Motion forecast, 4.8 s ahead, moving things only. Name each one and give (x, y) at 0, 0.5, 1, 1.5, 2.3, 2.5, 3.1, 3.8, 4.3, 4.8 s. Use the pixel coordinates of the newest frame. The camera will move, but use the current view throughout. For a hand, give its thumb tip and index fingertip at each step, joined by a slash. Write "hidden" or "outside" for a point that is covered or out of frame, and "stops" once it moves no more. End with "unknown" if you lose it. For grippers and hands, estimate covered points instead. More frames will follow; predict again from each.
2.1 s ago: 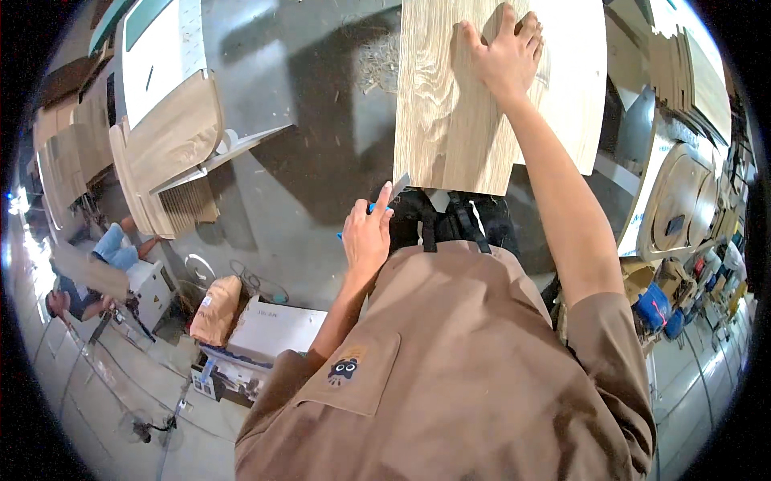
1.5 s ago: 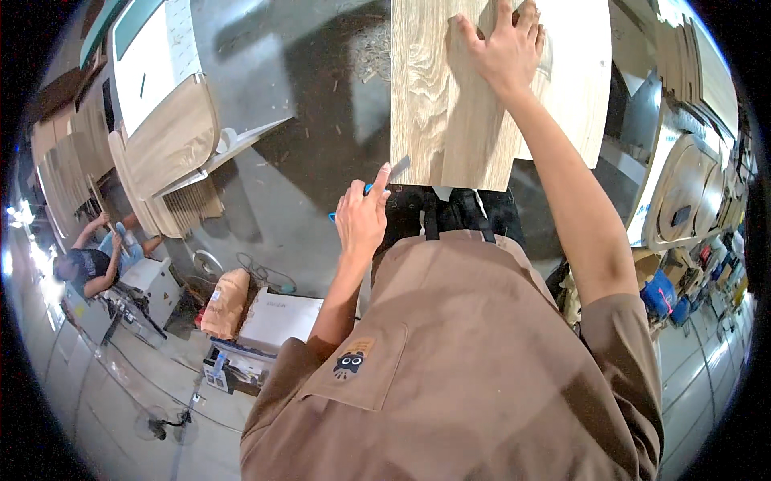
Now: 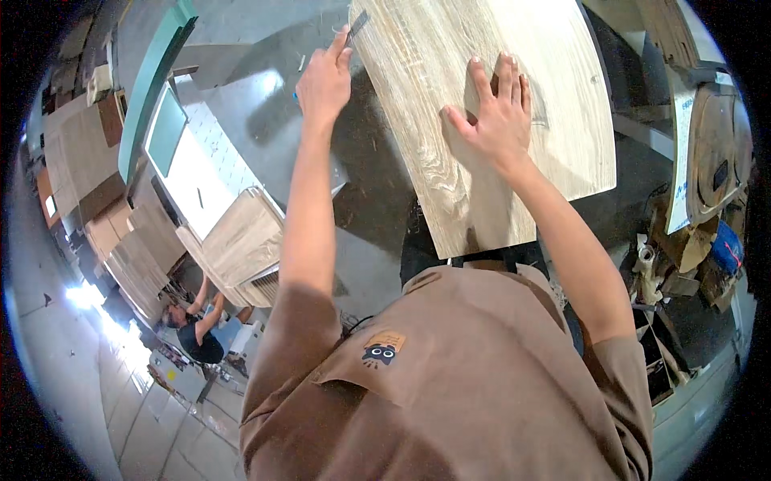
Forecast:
wood-grain panel with one rounded corner: (443, 102) (450, 100) (457, 98) (452, 99) (455, 101) (458, 100) (459, 99) (417, 97) (414, 98) (422, 112)
blue utility knife: (334, 54) (321, 58) (340, 131) (326, 111) (314, 99) (315, 67) (338, 144) (316, 31) (300, 29) (317, 120)
left hand: (348, 50)/(344, 31) (333, 60)/(332, 41) (353, 132)/(342, 108) (337, 114)/(332, 90) (329, 104)/(332, 77) (331, 69)/(337, 44) (346, 132)/(350, 133) (326, 22)/(329, 24) (307, 23)/(311, 12) (349, 117)/(371, 98)
right hand: (449, 106)/(475, 58) (463, 108)/(473, 56) (429, 65)/(455, 30) (428, 68)/(452, 31) (426, 74)/(437, 32) (427, 74)/(438, 32) (426, 76)/(436, 34) (431, 99)/(435, 55) (427, 98)/(431, 55) (422, 97)/(427, 54)

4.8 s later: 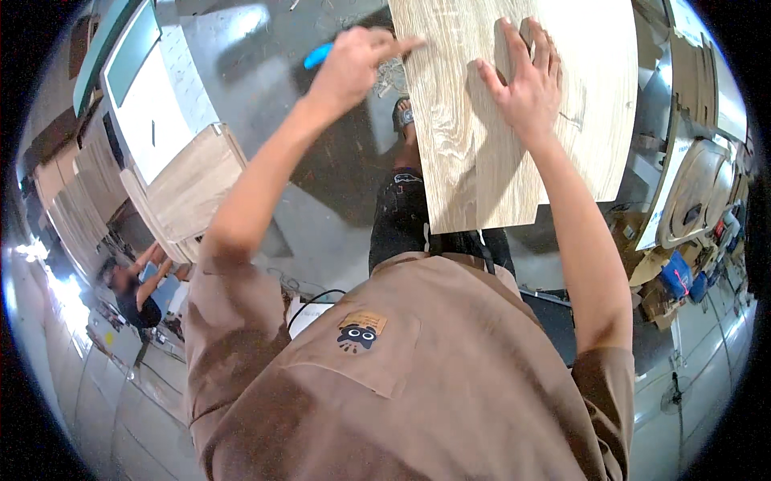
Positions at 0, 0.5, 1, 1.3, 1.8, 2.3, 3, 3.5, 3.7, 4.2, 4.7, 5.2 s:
wood-grain panel with one rounded corner: (472, 75) (475, 96) (469, 73) (471, 62) (474, 63) (475, 81) (486, 90) (507, 95) (511, 106) (510, 111) (510, 129) (516, 130)
blue utility knife: (343, 47) (386, 243) (384, 156) (361, 6) outside (398, 218) (435, 258) (426, 252) (427, 245) stops
left hand: (382, 54)/(420, 41) (408, 251)/(429, 237) (392, 152)/(384, 126) (365, 3)/outside outside (416, 230)/(443, 213) (438, 257)/(437, 248) (429, 251)/(428, 242) (430, 247)/(431, 239) (433, 241)/(432, 231) (430, 245)/(428, 236) (432, 246)/(432, 238)
right hand: (477, 60)/(502, 21) (482, 55)/(512, 19) (478, 59)/(501, 20) (483, 65)/(506, 26) (485, 66)/(506, 27) (478, 56)/(497, 19) (485, 80)/(472, 33) (488, 139)/(464, 102) (478, 172)/(454, 136) (478, 174)/(455, 148) (478, 174)/(457, 160) (480, 168)/(460, 158)

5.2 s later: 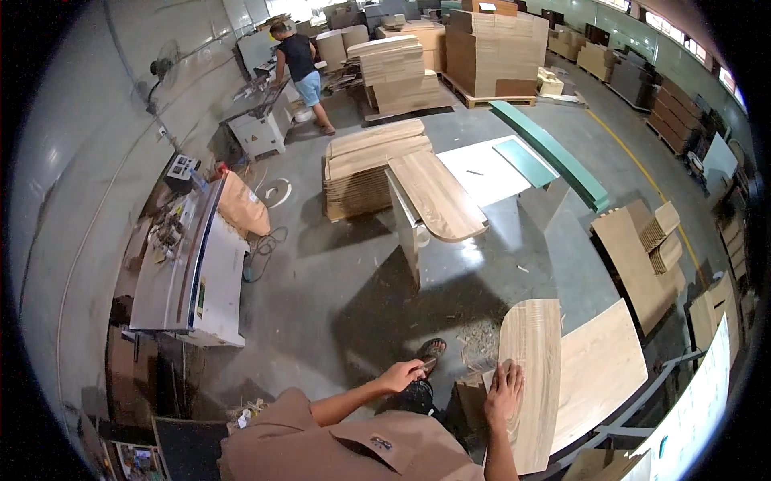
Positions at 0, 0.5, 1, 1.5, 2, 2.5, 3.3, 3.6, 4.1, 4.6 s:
wood-grain panel with one rounded corner: (530, 385) (530, 366) (540, 341) (562, 320) (580, 317) (571, 318) (563, 332) (575, 349) (576, 338) (568, 335)
blue utility knife: (418, 368) (417, 347) (487, 314) (536, 297) (530, 292) (555, 291) (471, 341) (490, 341) (554, 294) (547, 294)
left hand: (421, 370)/(423, 370) (438, 348)/(438, 347) (497, 322)/(494, 321) (539, 308)/(541, 306) (537, 298)/(533, 298) (551, 294)/(561, 297) (482, 339)/(481, 331) (507, 342)/(504, 338) (559, 298)/(563, 291) (552, 309)/(565, 317)
right hand: (496, 380)/(501, 366) (530, 362)/(552, 354) (529, 374)/(554, 367) (526, 376)/(549, 368) (527, 374)/(547, 367) (527, 375)/(548, 368) (528, 374)/(552, 365) (535, 388)/(563, 391) (523, 379)/(550, 380) (524, 380)/(550, 380)

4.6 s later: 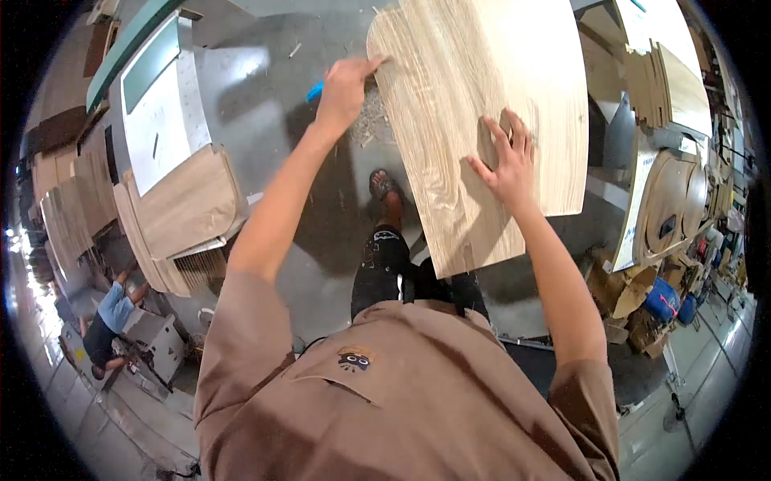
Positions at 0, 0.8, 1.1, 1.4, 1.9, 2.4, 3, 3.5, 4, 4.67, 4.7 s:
wood-grain panel with one rounded corner: (451, 132) (548, 355) (610, 360) (635, 302) hidden hidden (730, 135) (739, 259) stops
blue utility knife: (337, 79) (408, 310) (419, 312) (416, 319) (597, 230) (674, 209) (571, 250) (541, 211) (549, 149) (559, 214) (559, 214)
left hand: (367, 74)/(390, 57) (406, 270)/(400, 265) (393, 256)/(399, 256) (388, 251)/(389, 256) (524, 153)/(520, 163) (626, 151)/(620, 154) (528, 207)/(523, 211) (527, 198)/(502, 172) (421, 256)/(424, 255) (360, 294)/(371, 253) (367, 302)/(375, 255)
right hand: (469, 157)/(488, 118) (468, 157)/(493, 126) (487, 192)/(511, 168) (480, 194)/(474, 174) (631, 158)/(617, 141) (666, 123)/(661, 126) (672, 115)/(672, 123) (553, 181)/(535, 170) (533, 129)/(536, 123) (419, 339)/(374, 310) (423, 319)/(380, 287)

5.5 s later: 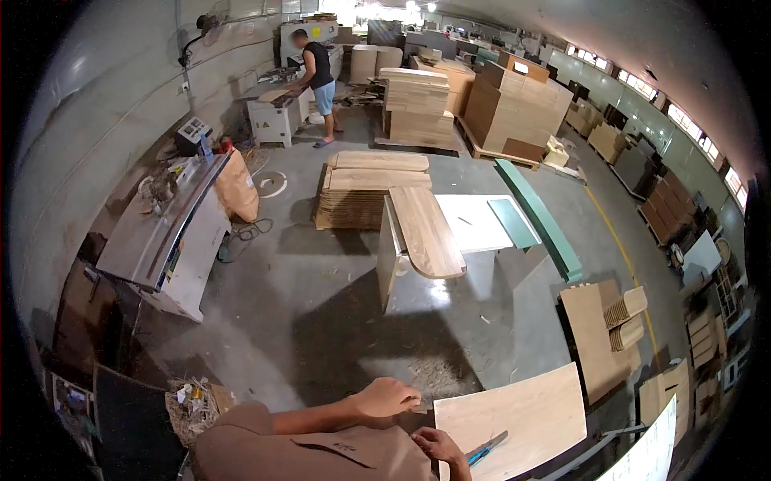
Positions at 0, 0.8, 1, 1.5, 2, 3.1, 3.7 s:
left hand: (416, 403)/(415, 398) (396, 434)/(396, 433) (392, 433)/(393, 433) (392, 436)/(392, 436) (395, 434)/(392, 433) (397, 433)/(387, 431) (390, 410)/(377, 414)
right hand: (414, 438)/(412, 440) (409, 446)/(402, 445) (409, 447)/(403, 448) (406, 447)/(402, 446) (407, 444)/(402, 446) (406, 437)/(400, 442) (448, 441)/(439, 437)

